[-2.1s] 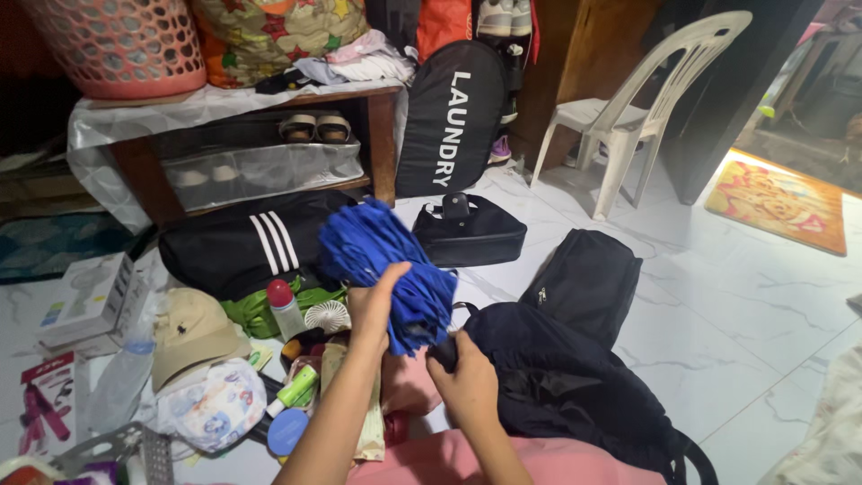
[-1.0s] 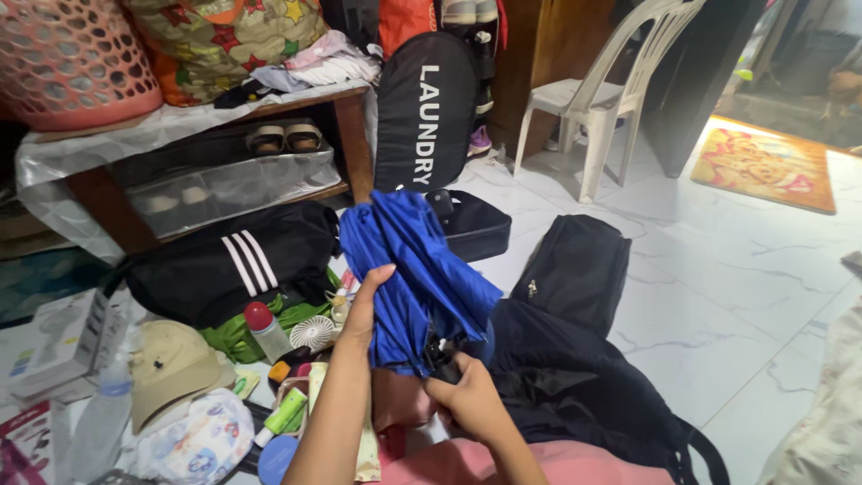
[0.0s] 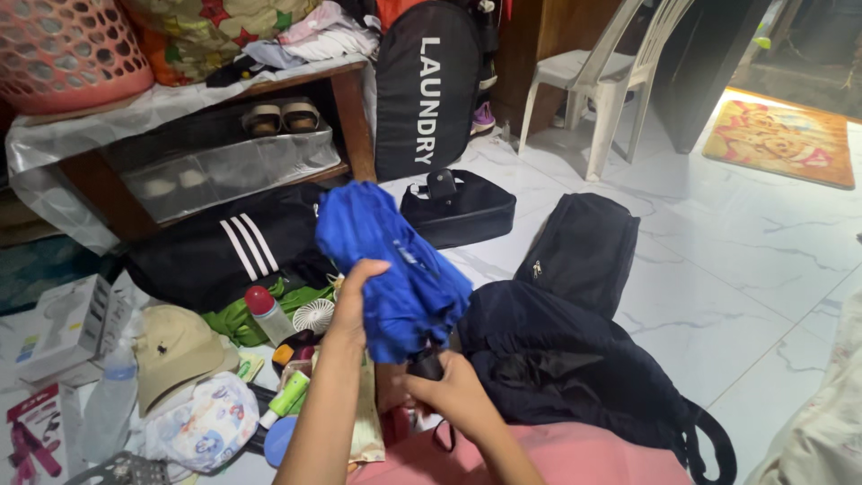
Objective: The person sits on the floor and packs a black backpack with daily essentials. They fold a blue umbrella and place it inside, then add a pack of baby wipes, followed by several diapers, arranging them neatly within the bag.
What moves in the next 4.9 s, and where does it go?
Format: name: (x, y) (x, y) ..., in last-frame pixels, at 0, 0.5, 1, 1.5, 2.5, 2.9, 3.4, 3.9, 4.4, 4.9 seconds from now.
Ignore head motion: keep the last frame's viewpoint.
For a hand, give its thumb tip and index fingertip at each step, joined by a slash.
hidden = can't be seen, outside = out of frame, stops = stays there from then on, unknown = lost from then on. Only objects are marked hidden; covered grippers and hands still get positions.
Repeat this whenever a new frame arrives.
blue folding umbrella: (395, 280) (405, 286) (398, 282) (408, 278) (434, 300) (421, 298) (356, 328) (337, 325) (344, 335) (342, 333)
left hand: (385, 262)/(399, 258) (397, 271)/(416, 260) (403, 272)/(405, 262) (422, 270)/(419, 272) (447, 285)/(451, 290) (435, 293)/(430, 291) (368, 317)/(359, 306) (351, 317)/(350, 308) (350, 318)/(360, 321) (352, 319)/(360, 315)
right hand: (402, 381)/(412, 387) (406, 396)/(417, 388) (398, 386)/(408, 384) (421, 365)/(436, 361) (434, 391)/(442, 398) (429, 394)/(431, 396) (370, 405)/(399, 394) (367, 414)/(377, 405) (367, 430)/(369, 436) (371, 429)/(374, 432)

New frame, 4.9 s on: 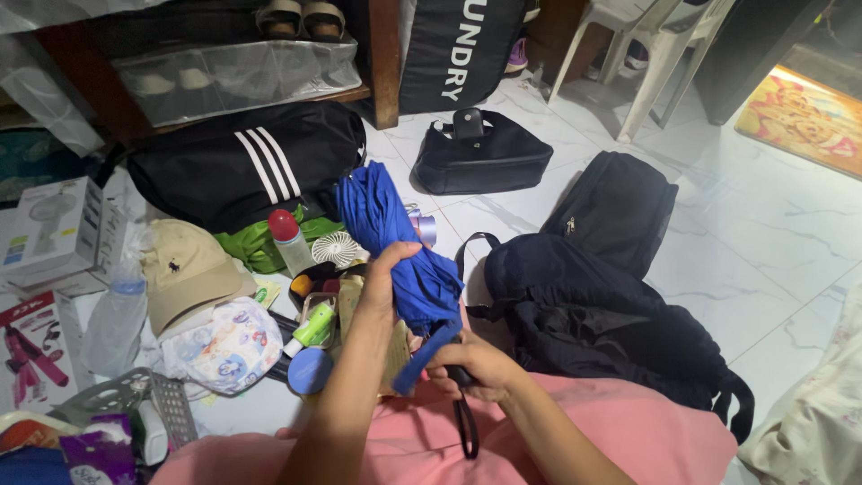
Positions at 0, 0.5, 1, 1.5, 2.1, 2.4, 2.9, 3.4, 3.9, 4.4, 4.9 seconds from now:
blue folding umbrella: (403, 259) (392, 253) (370, 273) (393, 255) (391, 250) (388, 247) (365, 247) (389, 258) (389, 256) (402, 257) (406, 263)
left hand: (413, 246)/(419, 243) (405, 246)/(419, 247) (351, 273)/(376, 240) (413, 277)/(425, 239) (409, 247)/(417, 241) (409, 239)/(413, 231) (388, 229)/(371, 224) (407, 239)/(395, 243) (403, 241)/(401, 245) (416, 251)/(425, 254) (420, 259)/(421, 247)
right hand: (430, 358)/(431, 361) (418, 357)/(416, 352) (481, 284)/(467, 294) (494, 273)/(492, 274) (431, 352)/(439, 342) (448, 344)/(442, 330) (434, 310)/(434, 306) (421, 330)/(410, 351) (435, 335)/(430, 332) (462, 313)/(483, 270) (445, 334)/(460, 263)

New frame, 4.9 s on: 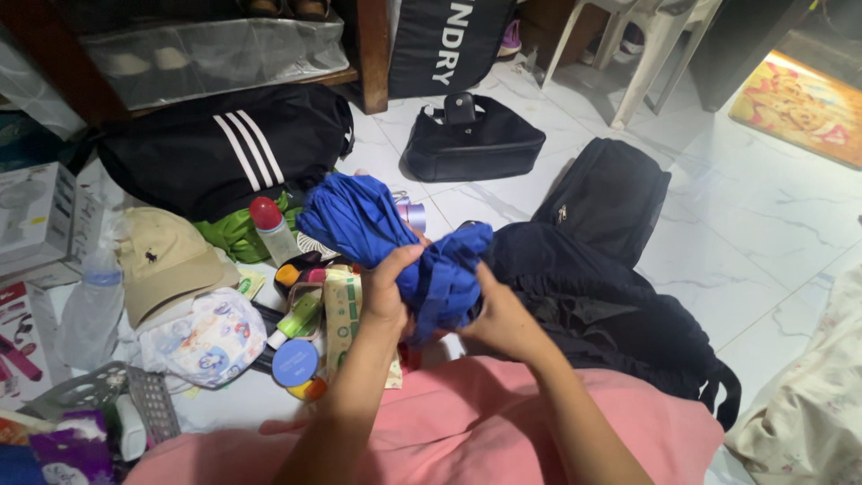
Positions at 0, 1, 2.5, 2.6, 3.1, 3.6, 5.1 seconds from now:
blue folding umbrella: (400, 253) (394, 247) (418, 261) (415, 255) (435, 260) (460, 285) (382, 248)
left hand: (415, 249)/(415, 237) (392, 242)/(410, 228) (415, 242)/(427, 238) (408, 240)/(425, 235) (433, 252)/(446, 241) (472, 286)/(489, 278) (368, 214)/(386, 217)
right hand: (440, 327)/(456, 254) (452, 320)/(475, 305) (408, 339)/(398, 351) (410, 342)/(401, 349) (442, 321)/(444, 305) (477, 285)/(477, 289) (533, 244)/(535, 220)

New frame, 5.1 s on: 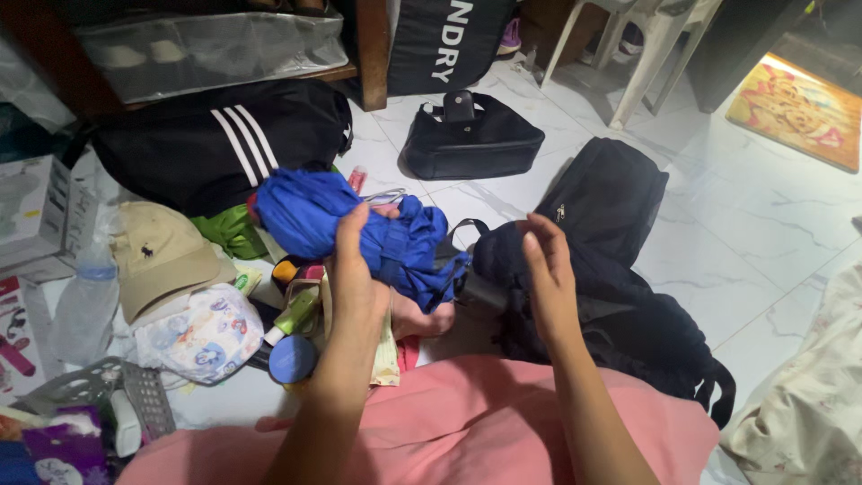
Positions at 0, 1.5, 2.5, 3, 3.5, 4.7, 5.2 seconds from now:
blue folding umbrella: (374, 242) (394, 254) (418, 255) (457, 265) (418, 249) (525, 244) (439, 238)
left hand: (360, 208)/(379, 211) (423, 250)/(413, 228) (396, 226)/(413, 222) (426, 235)/(438, 234) (386, 225)/(401, 219) (500, 303)/(476, 210) (413, 262)/(403, 222)
right hand: (528, 238)/(530, 214) (470, 275)/(470, 266) (422, 338)/(415, 351) (470, 289)/(470, 267) (446, 325)/(435, 293) (528, 245)/(533, 237) (462, 286)/(482, 285)

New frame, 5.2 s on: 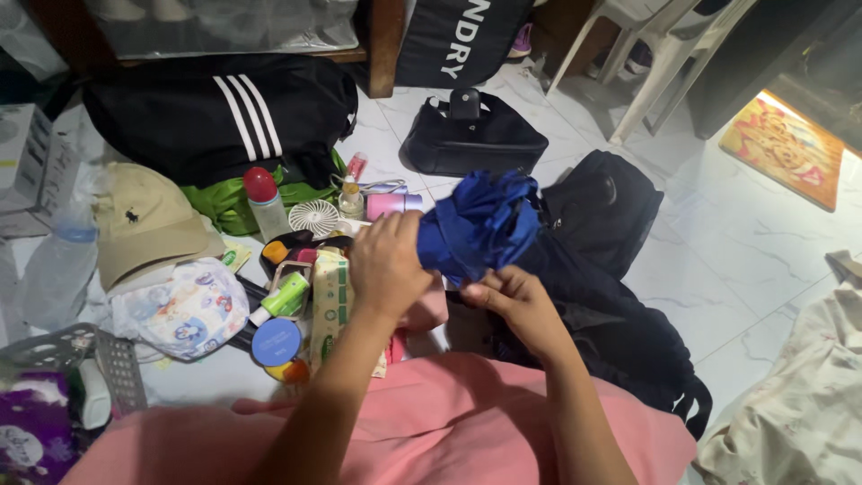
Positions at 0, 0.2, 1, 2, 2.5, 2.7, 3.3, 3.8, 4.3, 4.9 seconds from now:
blue folding umbrella: (451, 236) (437, 231) (501, 308) (510, 349) (510, 351) (510, 362) (512, 366) (508, 362) (462, 193) (436, 224)
left hand: (423, 257)/(418, 216) (401, 245)/(400, 209) (471, 307)/(477, 287) (474, 337)/(492, 329) (475, 353)/(487, 345) (480, 362)/(491, 351) (479, 372)/(486, 356) (474, 374)/(484, 350) (455, 231)/(429, 231) (457, 229)/(452, 243)
right hand: (469, 285)/(488, 287) (463, 304)/(451, 321) (518, 283)/(501, 278) (534, 299)/(519, 278) (530, 315)/(537, 296) (537, 326)/(539, 310) (532, 348)/(526, 345) (520, 398)/(522, 349) (468, 239)/(506, 208) (447, 268)/(467, 222)

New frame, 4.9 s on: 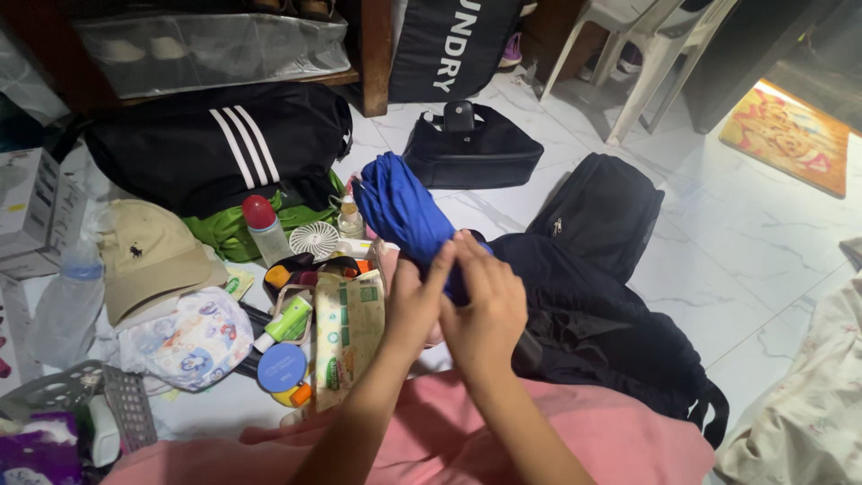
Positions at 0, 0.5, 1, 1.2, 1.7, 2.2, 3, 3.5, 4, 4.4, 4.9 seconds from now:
blue folding umbrella: (428, 242) (411, 259) (428, 266) (425, 264) (425, 264) (415, 252) (411, 265) (410, 265) (489, 266) (443, 226) (518, 247)
left hand: (450, 245)/(448, 258) (388, 226)/(422, 237) (420, 245)/(433, 242) (428, 246)/(430, 240) (441, 248)/(413, 235) (415, 244)/(417, 252) (388, 228)/(426, 237) (403, 233)/(404, 227) (490, 296)/(439, 231) (456, 283)/(424, 236) (481, 326)/(445, 227)
right hand: (441, 286)/(457, 239) (513, 240)/(498, 221) (455, 265)/(463, 242) (460, 268)/(463, 259) (472, 269)/(472, 267) (432, 311)/(431, 264) (433, 292)/(439, 245) (426, 293)/(456, 236) (498, 247)/(470, 246) (527, 240)/(485, 223) (497, 253)/(495, 237)

